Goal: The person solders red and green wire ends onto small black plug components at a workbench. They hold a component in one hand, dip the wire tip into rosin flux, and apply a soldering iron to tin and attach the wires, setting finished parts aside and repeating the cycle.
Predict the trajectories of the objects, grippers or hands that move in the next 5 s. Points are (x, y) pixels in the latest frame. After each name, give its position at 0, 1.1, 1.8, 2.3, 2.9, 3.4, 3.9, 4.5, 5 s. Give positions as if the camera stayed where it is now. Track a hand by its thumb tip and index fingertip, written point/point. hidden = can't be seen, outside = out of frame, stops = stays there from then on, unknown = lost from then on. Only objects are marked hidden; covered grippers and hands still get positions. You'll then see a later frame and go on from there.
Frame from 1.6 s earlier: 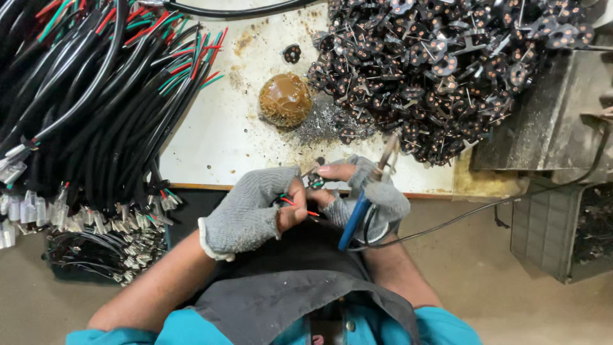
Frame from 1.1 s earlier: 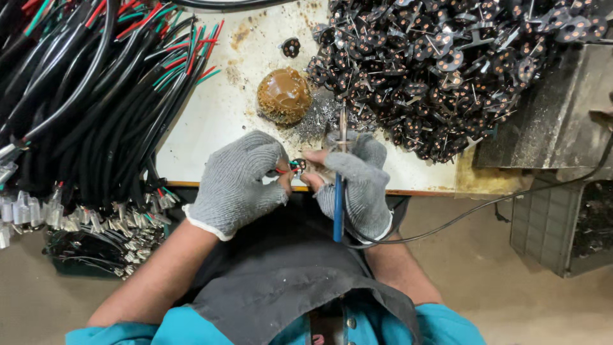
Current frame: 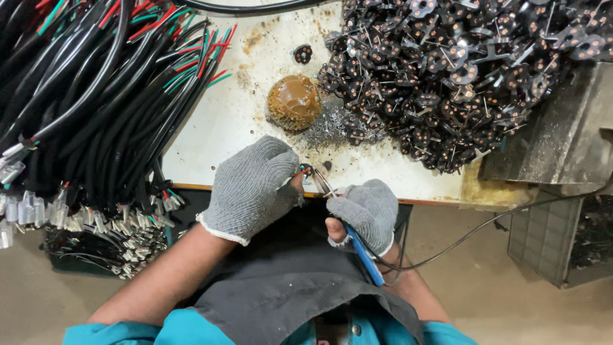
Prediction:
blue-handled soldering iron: (350, 230) (345, 227) (342, 230) (341, 231) (394, 191) (350, 236) (350, 238) (373, 175) (346, 185)
small black plug component: hidden hidden hidden hidden hidden hidden hidden (353, 140) (327, 160)
right hand: (324, 220)/(332, 205) (324, 211)/(323, 196) (327, 218)/(318, 201) (320, 215)/(319, 205) (358, 165)/(375, 171) (324, 219)/(320, 210) (325, 216)/(323, 213) (352, 145)/(365, 140) (325, 170)/(333, 160)

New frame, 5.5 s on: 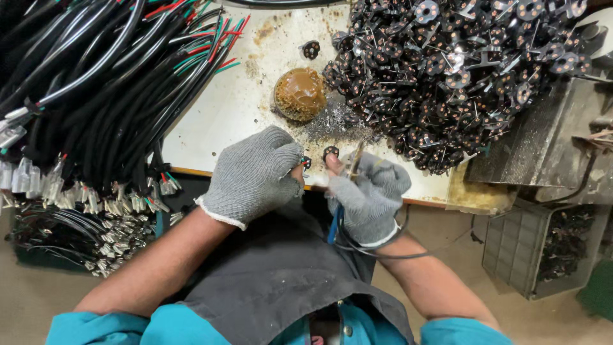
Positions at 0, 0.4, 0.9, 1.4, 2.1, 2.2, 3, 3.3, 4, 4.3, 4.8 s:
blue-handled soldering iron: (345, 195) (355, 192) (359, 197) (372, 195) (358, 183) (359, 181) (381, 204) (400, 210) (382, 228) (375, 239) (374, 231)
black cable with red and green wires: (299, 165) (298, 169) (296, 170) (277, 195) hidden hidden hidden hidden hidden hidden hidden
small black plug component: (306, 163) (306, 164) (310, 166) (331, 175) hidden hidden hidden hidden hidden hidden hidden
black cable with red and green wires: hidden hidden hidden hidden hidden hidden (253, 189) (287, 214) (312, 216) stops
left hand: (298, 167)/(289, 164) (300, 170)/(292, 164) (299, 175)/(293, 167) (262, 215)/(245, 206) (333, 254)/(338, 234) (296, 214)/(291, 198) (222, 207)/(218, 191) (264, 230)/(262, 220) (310, 212)/(307, 209) (309, 214)/(312, 208) (310, 211)/(314, 214)
right hand: (332, 172)/(329, 177) (330, 169)/(334, 162) (313, 191)/(333, 159) (323, 192)/(336, 163) (344, 164)/(339, 151) (332, 159)/(336, 148) (330, 203)/(362, 171) (346, 203)/(346, 191) (325, 221)/(335, 211) (318, 224)/(325, 219) (320, 224)/(329, 221)

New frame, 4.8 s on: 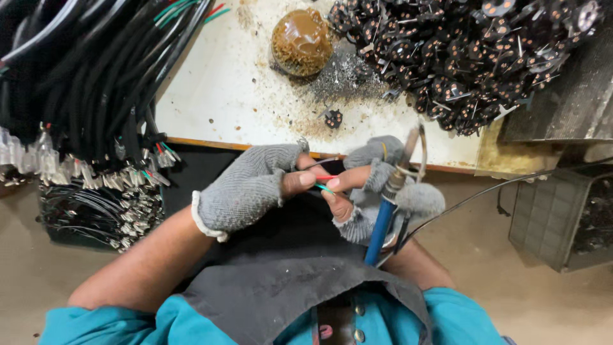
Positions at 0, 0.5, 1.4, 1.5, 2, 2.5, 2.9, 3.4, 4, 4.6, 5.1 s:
blue-handled soldering iron: (391, 199) (391, 192) (383, 177) (381, 174) (383, 131) (373, 136) (386, 143) (367, 170) (362, 180) (354, 186) (362, 182)
black cable with red and green wires: (316, 182) (306, 179) (289, 163) (299, 163) (233, 42) (234, 75) (290, 123) (303, 122) (306, 121) stops
small black plug component: (333, 118) (333, 118) (333, 118) (333, 118) (333, 118) (332, 116) (313, 122) stops
left hand: (317, 178)/(322, 182) (306, 176)/(293, 174) (306, 176)/(302, 159) (306, 172)/(302, 159) (266, 46)/(250, 47) (262, 75)/(246, 78) (302, 133)/(287, 126) (314, 128)/(300, 122) (309, 131)/(298, 123) stops
right hand: (329, 193)/(339, 189) (333, 184)/(337, 181) (322, 171)/(327, 164) (325, 171)/(328, 165) (344, 113)/(356, 105) (323, 127)/(345, 109) (342, 154)/(374, 121) (335, 166)/(353, 145) (336, 166)/(340, 145) (336, 173)/(333, 156) (341, 173)/(342, 159)

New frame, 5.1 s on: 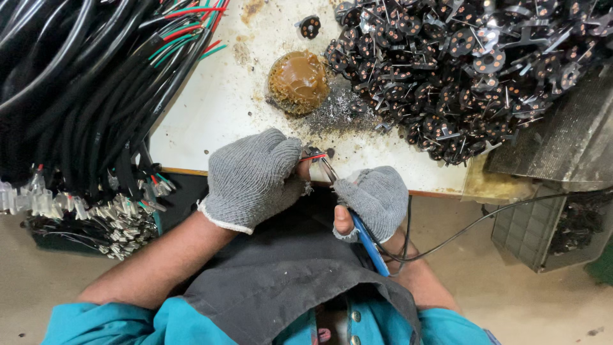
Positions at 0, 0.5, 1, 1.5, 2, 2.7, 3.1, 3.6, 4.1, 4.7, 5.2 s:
blue-handled soldering iron: (354, 217) (343, 218) (346, 219) (375, 205) (370, 182) (387, 181) (376, 176) (384, 181) (391, 182) (386, 185) (385, 192)
black cable with red and green wires: (304, 159) (303, 158) (304, 159) (304, 159) (301, 162) (301, 161) (303, 171) (298, 176) (299, 178) (313, 179) (292, 176)
small black plug component: (311, 152) (310, 151) (310, 152) (311, 153) (308, 156) (311, 157) (312, 165) (322, 159) (321, 151) (308, 138) (292, 137)
left hand: (303, 169)/(295, 160) (301, 169)/(295, 158) (303, 175)/(293, 162) (308, 166)/(293, 162) (308, 165)/(295, 163) (306, 166)/(295, 163) (308, 184)/(301, 167) (313, 187)/(312, 181) (317, 181)/(310, 186) (319, 190)/(319, 181) (313, 178)/(295, 175)
right hand: (334, 208)/(335, 192) (331, 205)/(327, 192) (331, 205)/(329, 192) (345, 191)/(358, 179) (328, 172)/(354, 148) (334, 160)/(364, 155) (319, 167)/(332, 162) (326, 193)/(363, 157) (328, 196)/(352, 161) (335, 185)/(383, 163) (334, 192)/(376, 170)

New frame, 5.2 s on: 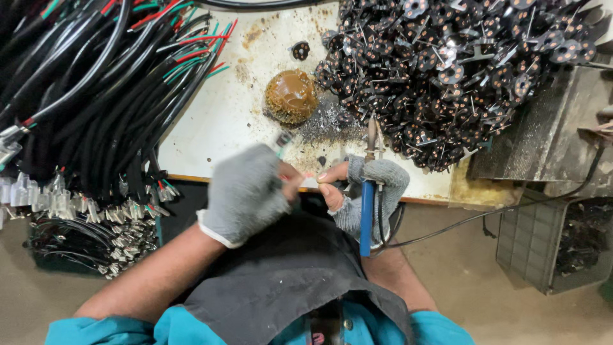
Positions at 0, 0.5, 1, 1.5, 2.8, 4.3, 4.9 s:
blue-handled soldering iron: (369, 188) (367, 182) (365, 184) (359, 190) (335, 183) (329, 218) (332, 218)
black cable with red and green wires: (285, 175) (233, 99) (234, 101) (257, 184) (280, 169) (288, 161) (287, 160)
small black plug component: (284, 139) (235, 58) (237, 63) (290, 171) (297, 159) stops
left hand: (304, 177)/(288, 174) (262, 103)/(248, 100) (264, 104)/(248, 103) (273, 211)/(269, 208) (291, 173)/(282, 163) (291, 166)/(285, 157) (292, 166)/(283, 159)
right hand: (324, 189)/(360, 169) (323, 181)/(361, 163) (321, 183)/(360, 164) (314, 182)/(323, 161) (296, 178)/(308, 156) (314, 207)/(310, 191) (315, 206)/(316, 188)

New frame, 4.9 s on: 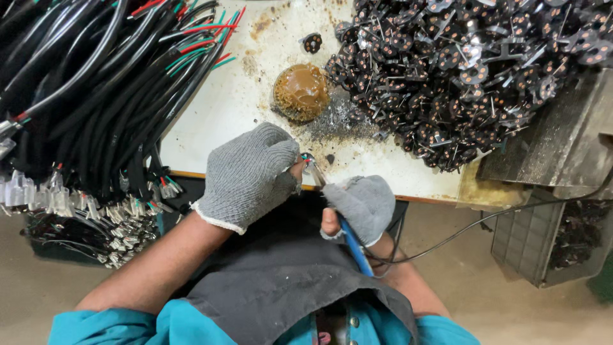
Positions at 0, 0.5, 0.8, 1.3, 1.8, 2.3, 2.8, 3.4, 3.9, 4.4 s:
blue-handled soldering iron: (341, 220) (335, 221) (336, 221) (349, 219) (364, 194) (386, 168) (368, 202) (352, 182) (349, 176) (340, 205)
small black plug component: (306, 158) (306, 157) (306, 158) (304, 161) (306, 161) (303, 163) (305, 164) (300, 159) (298, 148) (303, 160)
small black plug component: hidden hidden hidden hidden hidden hidden (332, 170) (325, 158) (325, 155) (324, 161)
left hand: (302, 167)/(292, 159) (301, 166)/(293, 158) (301, 166)/(293, 159) (301, 167)/(290, 161) (301, 168)/(289, 164) (298, 170)/(288, 165) (301, 170)/(289, 164) (294, 162)/(287, 157) (294, 158)/(282, 151) (296, 166)/(286, 161)
right hand: (323, 207)/(325, 190) (320, 210)/(315, 197) (321, 209)/(318, 197) (321, 203)/(333, 191) (341, 176)/(350, 172) (346, 135)/(375, 136) (350, 185)/(346, 181) (325, 157)/(328, 157) (324, 170)/(333, 153) (320, 175)/(319, 183)

